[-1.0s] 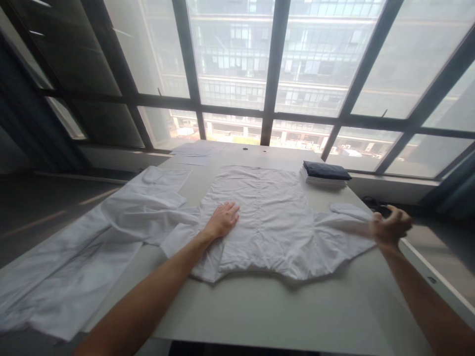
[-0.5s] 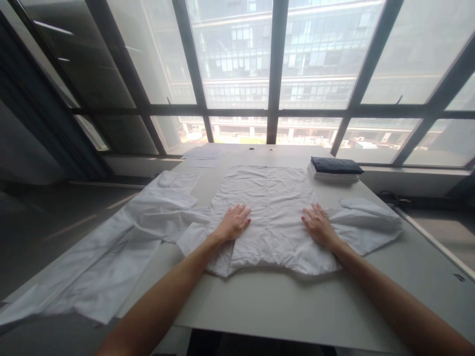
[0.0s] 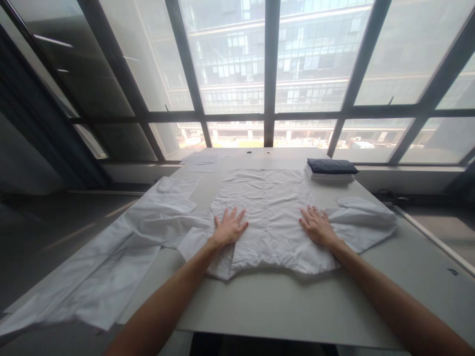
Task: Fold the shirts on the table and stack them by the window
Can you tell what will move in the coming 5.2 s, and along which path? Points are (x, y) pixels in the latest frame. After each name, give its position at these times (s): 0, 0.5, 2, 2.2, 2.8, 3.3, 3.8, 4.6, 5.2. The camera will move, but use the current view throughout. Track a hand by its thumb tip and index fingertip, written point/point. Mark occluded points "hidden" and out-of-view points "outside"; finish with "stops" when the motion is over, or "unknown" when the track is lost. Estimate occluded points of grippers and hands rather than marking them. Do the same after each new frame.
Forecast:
white long-sleeved shirt: (267, 215) (264, 205) (264, 200) (265, 202) stops
left hand: (248, 223)/(246, 211) (240, 215)/(242, 206) (254, 226)/(257, 231) (256, 241)/(261, 253) (261, 245)/(266, 229) (258, 215)/(263, 211) (214, 202)/(218, 197) (244, 210)/(253, 212) (232, 206)/(247, 209)
right hand: (301, 220)/(302, 210) (298, 206)/(298, 200) (283, 228)/(281, 226) (291, 249)/(284, 257) (282, 224)/(278, 216) (285, 209)/(276, 210) (327, 201)/(322, 196) (289, 208)/(286, 207) (291, 208)/(289, 207)

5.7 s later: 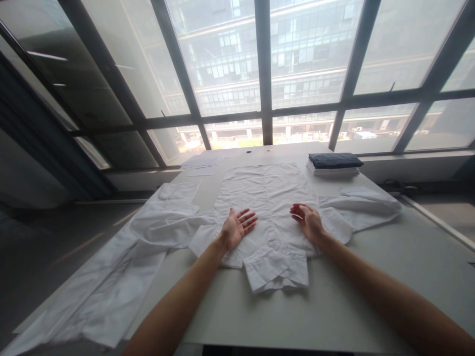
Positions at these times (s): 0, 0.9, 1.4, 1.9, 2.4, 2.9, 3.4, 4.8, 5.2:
left hand: (232, 208)/(248, 208) (248, 215)/(249, 206) (267, 232)/(268, 219) (252, 222)/(250, 209) (238, 217)/(236, 207) (264, 234)/(267, 220) (262, 233)/(263, 218) (269, 241)/(273, 225) (245, 225)/(247, 215)
right hand: (299, 206)/(297, 205) (293, 211)/(289, 203) (275, 230)/(272, 216) (282, 223)/(282, 211) (302, 213)/(303, 204) (289, 215)/(285, 201) (284, 222)/(281, 213) (277, 234)/(271, 220) (298, 216)/(296, 207)

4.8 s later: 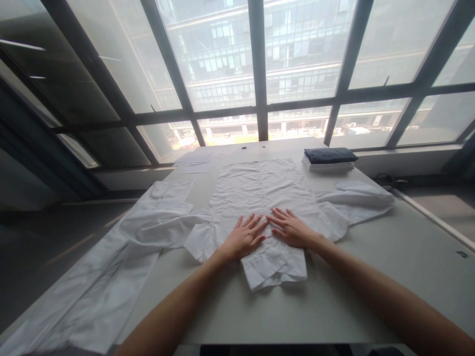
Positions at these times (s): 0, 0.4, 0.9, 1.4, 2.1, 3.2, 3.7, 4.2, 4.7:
left hand: (265, 238)/(268, 222) (240, 223)/(242, 212) (249, 221)/(253, 211) (269, 252)/(277, 232) (231, 216)/(230, 208) (259, 233)/(261, 218) (258, 227)/(260, 213) unknown
right hand: (272, 231)/(266, 217) (294, 212)/(291, 202) (289, 208)/(283, 199) (274, 239)/(262, 225) (294, 212)/(293, 203) (281, 219)/(280, 208) (285, 211)/(282, 200) (280, 219)/(279, 207) (299, 208)/(300, 199)

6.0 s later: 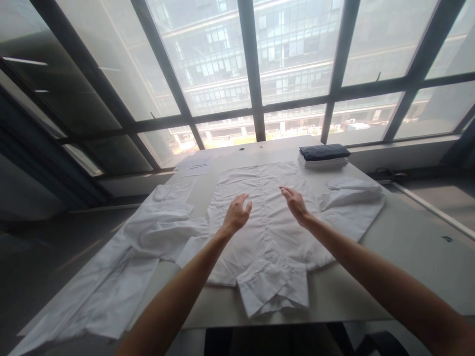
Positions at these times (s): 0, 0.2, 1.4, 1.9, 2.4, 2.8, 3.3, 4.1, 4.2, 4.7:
right hand: (282, 192)/(278, 188) (272, 189)/(262, 185) (278, 187)/(266, 185) (320, 180)/(310, 174) (322, 179)/(307, 174) (320, 178)/(306, 176) (289, 178)/(286, 177) (340, 199)/(330, 194) (324, 196)/(316, 190) (270, 211)/(269, 201)

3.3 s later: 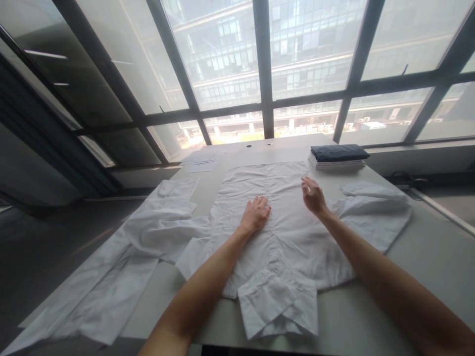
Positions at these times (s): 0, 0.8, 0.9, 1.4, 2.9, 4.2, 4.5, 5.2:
white long-sleeved shirt: (271, 216) (270, 216) (271, 215) (272, 217) (270, 216) (276, 253) stops
left hand: (268, 208)/(267, 199) (268, 208)/(268, 200) (268, 208)/(268, 200) (269, 209)/(267, 200) (268, 211)/(267, 202) (264, 212)/(264, 202) (264, 213)/(262, 203) (262, 202)/(264, 194)
right hand: (300, 181)/(296, 179) (358, 208)/(345, 201) (339, 204)/(329, 196) (276, 216)/(276, 204) (286, 213)/(287, 204) (278, 198)/(268, 199) (304, 187)/(289, 187) (296, 181)/(281, 180)

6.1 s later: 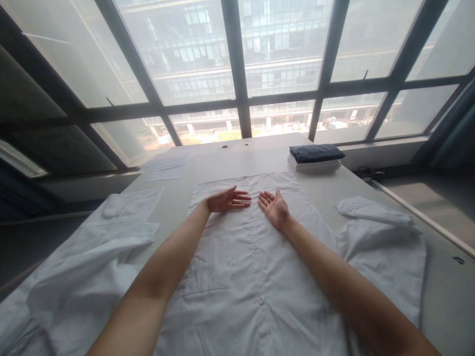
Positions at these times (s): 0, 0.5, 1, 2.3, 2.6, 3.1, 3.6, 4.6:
white long-sleeved shirt: (260, 266) (256, 264) (259, 266) (258, 265) (258, 262) (252, 223) stops
left hand: (233, 185)/(238, 186) (233, 182)/(236, 179) (245, 202)/(245, 192) (228, 271)/(229, 245) (227, 275)/(228, 251) (231, 234)/(230, 218) (254, 240)/(253, 223) (253, 238)/(252, 222)
right hand: (277, 191)/(265, 188) (277, 191)/(265, 188) (269, 179)/(256, 183) (283, 232)/(277, 219) (290, 255)/(288, 233) (278, 220)/(279, 206) (259, 243)/(256, 225) (283, 224)/(280, 212)

